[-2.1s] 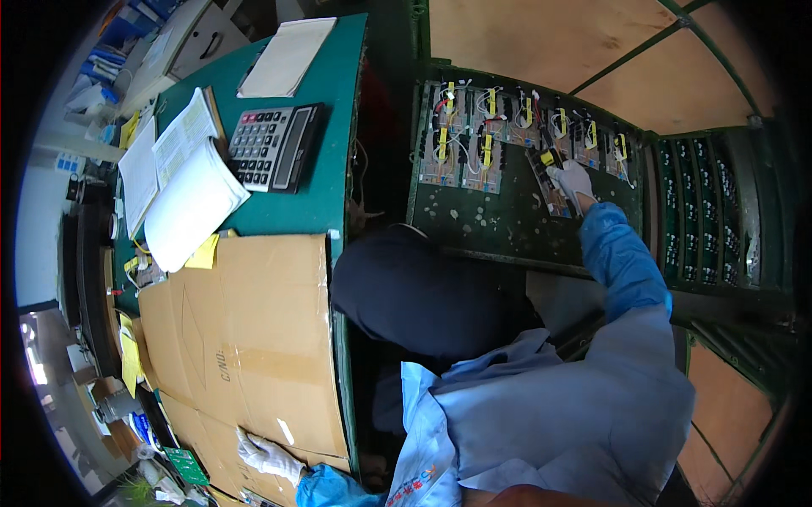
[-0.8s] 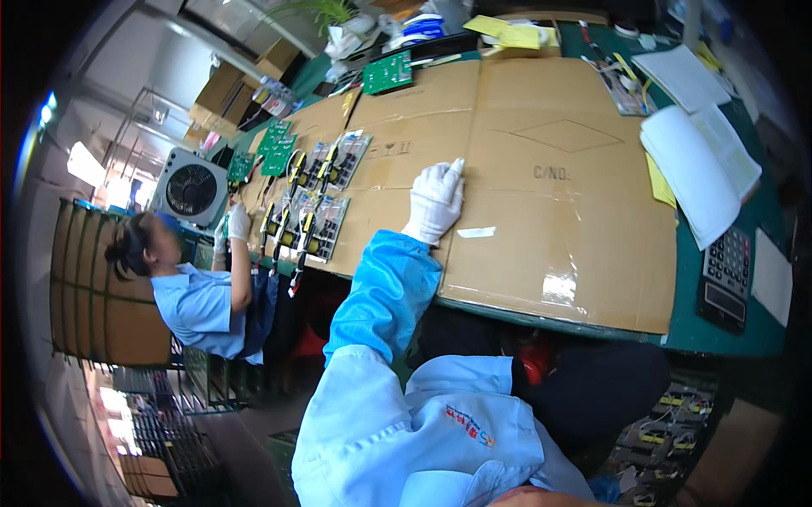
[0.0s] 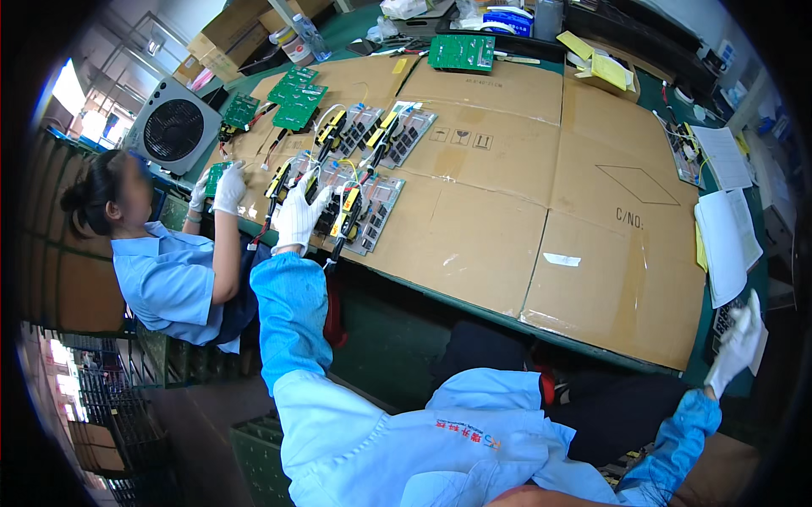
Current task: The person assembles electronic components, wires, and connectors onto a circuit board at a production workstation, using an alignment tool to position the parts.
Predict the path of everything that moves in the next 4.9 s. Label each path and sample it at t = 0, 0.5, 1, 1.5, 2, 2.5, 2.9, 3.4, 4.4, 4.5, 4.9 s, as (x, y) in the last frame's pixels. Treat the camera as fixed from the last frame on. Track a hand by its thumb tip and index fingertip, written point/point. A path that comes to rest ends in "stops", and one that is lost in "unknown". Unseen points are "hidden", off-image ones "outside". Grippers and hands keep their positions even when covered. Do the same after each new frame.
circuit board with yellow transformer: (368, 213) (435, 231) (590, 266) (591, 276) (727, 413) outside (552, 490) (572, 499) outside stops
circuit board with yellow transformer: (327, 209) (388, 221) (528, 246) (534, 257) (515, 246) (487, 231) (485, 222) (476, 212) (632, 268) (687, 296) (671, 499)
small black tool: hidden (634, 269) (600, 263) hidden hidden hidden hidden hidden hidden hidden hidden
left hand: (334, 190)/(314, 170) (382, 211)/(368, 188) (526, 248)/(518, 210) (502, 246)/(534, 246) (494, 225)/(508, 211) (469, 218)/(484, 211) (469, 220)/(475, 211) (459, 215)/(463, 202) (640, 250)/(637, 198) (693, 274)/(698, 215) (667, 482)/(669, 475)
right hand: (745, 317)/(756, 297) (637, 274)/(622, 235) (601, 269)/(610, 233) (587, 263)/(580, 252) (723, 422)/(729, 424) outside (553, 490)/(545, 498) (573, 496)/(563, 505) (614, 496)/(617, 495) (644, 489)/(651, 487) (632, 499)/(662, 506)

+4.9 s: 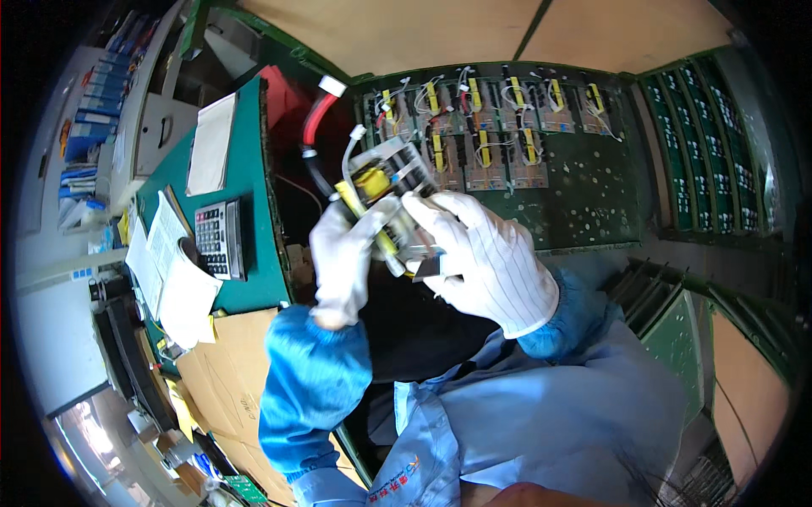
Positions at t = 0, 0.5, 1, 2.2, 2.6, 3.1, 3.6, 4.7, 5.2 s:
circuit board with yellow transformer: (391, 196) (452, 204) (474, 245) (591, 150) hidden hidden hidden hidden hidden
circuit board with yellow transformer: outside outside outside outside outside outside (317, 502) outside (284, 482)
left hand: (388, 202)/(381, 192) (429, 217)/(422, 220) (442, 207)/(456, 234) (339, 277)/(363, 258) (259, 427)/(257, 415) outside outside outside (295, 485)/(288, 489)
right hand: (435, 275)/(413, 206) (454, 246)/(437, 199) (478, 244)/(471, 203) (586, 162)/(584, 148) (521, 133)/(515, 120) (380, 94)/(376, 76) (277, 147)/(272, 127) (283, 158)/(274, 145) (230, 245)/(215, 233)

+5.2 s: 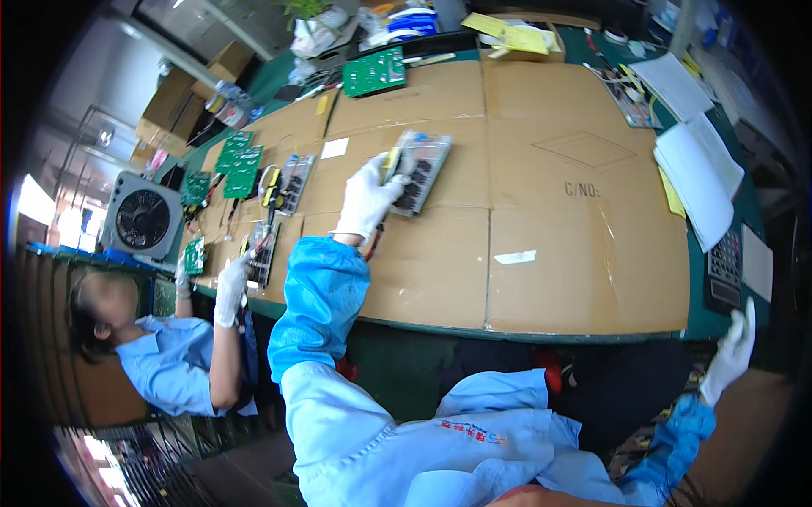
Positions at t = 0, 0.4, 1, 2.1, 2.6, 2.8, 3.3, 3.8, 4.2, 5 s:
circuit board with yellow transformer: (416, 171) (566, 219) (553, 223) (715, 450) outside outside (588, 506) outside outside outside
circuit board with yellow transformer: (287, 184) (287, 184) (281, 191) (573, 78) (718, 285) (695, 325) (681, 381) (670, 395) (649, 389) (614, 361)
left hand: (401, 181)/(383, 159) (533, 192)/(521, 150) (275, 176)/(263, 192) (493, 70)/(514, 74) (719, 247)/(715, 239) (702, 300)/(698, 293) (688, 373)/(686, 363) (675, 393)/(672, 382) (650, 384)/(655, 379) (615, 370)/(616, 377)
right hand: (737, 319)/(744, 302) (632, 250)/(619, 212) (579, 228)/(556, 205) (726, 463)/(726, 440) outside outside (586, 504)/outside outside outside (554, 467)/(564, 470)

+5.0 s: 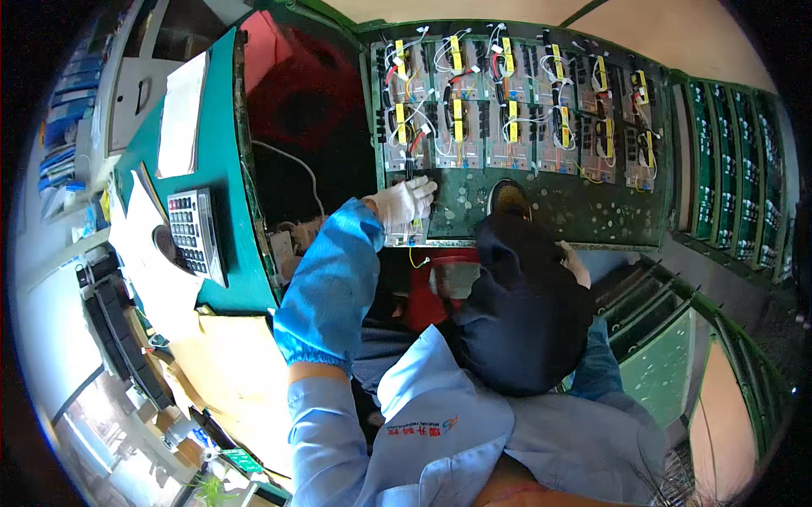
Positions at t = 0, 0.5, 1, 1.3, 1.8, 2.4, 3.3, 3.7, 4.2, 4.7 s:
circuit board with yellow transformer: (407, 213) (410, 204) (414, 203) (412, 204) (407, 201) (387, 221) stops
circuit board with yellow transformer: hidden hidden hidden hidden hidden outside (350, 491) outside (283, 470) (388, 393)
left hand: (417, 210)/(427, 202) (417, 202)/(390, 194) (422, 196)/(402, 190) (422, 196)/(400, 191) (417, 191)/(397, 188) (384, 296)/(350, 280) (346, 489)/(358, 496) outside (307, 442)/(284, 429) (388, 391)/(383, 372)
right hand: (557, 258)/(564, 239) (551, 248)/(556, 228) (558, 243)/(560, 226) (564, 252)/(565, 239) (567, 253)/(567, 243) (395, 257)/(392, 251) (450, 278)/(441, 270) (490, 151)/(496, 146) (362, 406)/(317, 412) (420, 374)/(398, 344)

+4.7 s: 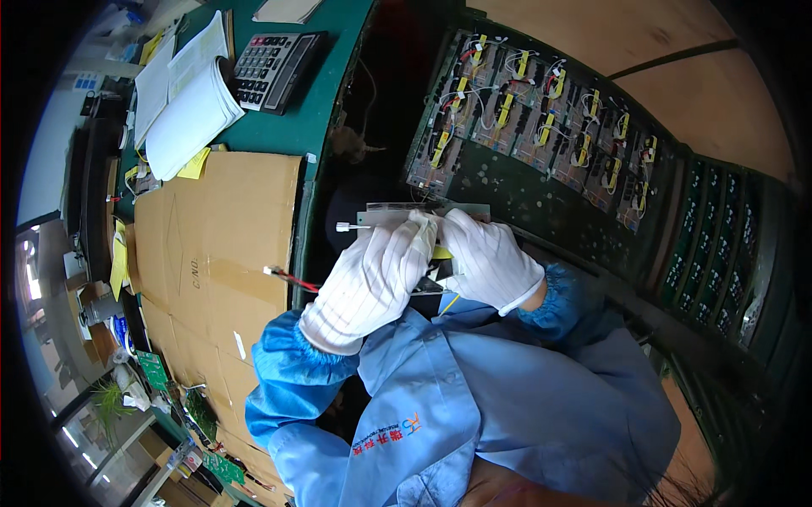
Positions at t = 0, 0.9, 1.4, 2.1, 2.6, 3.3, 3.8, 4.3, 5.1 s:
circuit board with yellow transformer: (429, 247) (510, 178) (491, 177) (497, 173) (474, 184) hidden hidden hidden hidden
circuit board with yellow transformer: hidden hidden hidden hidden hidden (187, 412) (226, 374) (226, 332) (230, 333)
left hand: (407, 269)/(427, 228) (266, 277)/(252, 259) (263, 288)/(250, 273) (263, 283)/(251, 268) (262, 281)/(249, 268) (201, 416)/(184, 425) (244, 378)/(233, 380) (264, 355)/(234, 355) (276, 373)/(262, 373)
right hand: (434, 273)/(432, 225) (501, 179)/(519, 182) (480, 181)/(501, 182) (489, 176)/(508, 178) (474, 178)/(481, 179) (501, 130)/(508, 129) (442, 105)/(437, 88) (300, 198)/(292, 177) (244, 284)/(221, 281)

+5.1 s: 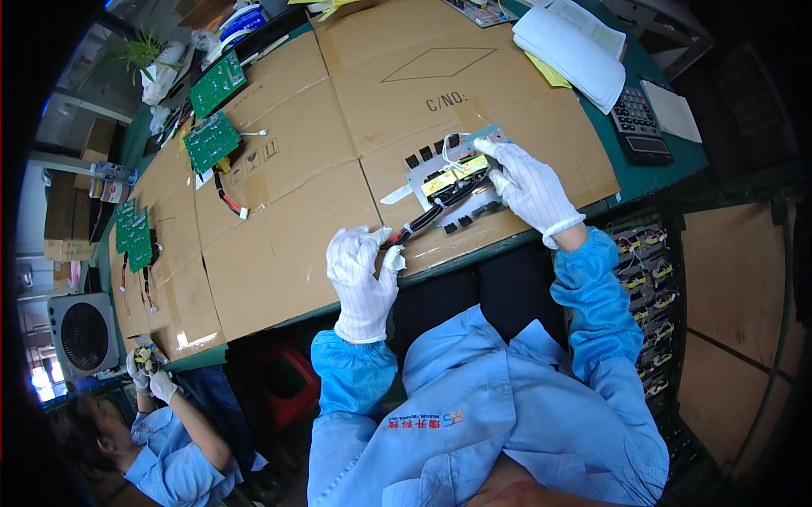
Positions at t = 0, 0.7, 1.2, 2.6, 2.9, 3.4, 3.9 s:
circuit board with yellow transformer: (459, 180) (503, 203) (496, 201) (492, 205) stops
left hand: (394, 250)/(386, 234) (516, 172)/(503, 170) (447, 191)/(488, 193) (385, 197)/(385, 171) (371, 211)/(376, 186) stops
right hand: (498, 173)/(485, 143) (566, 214)/(565, 190) (551, 219)/(546, 197) (563, 229)/(559, 208) (561, 221)/(559, 200) (526, 198)/(527, 182) (530, 217)/(539, 201)

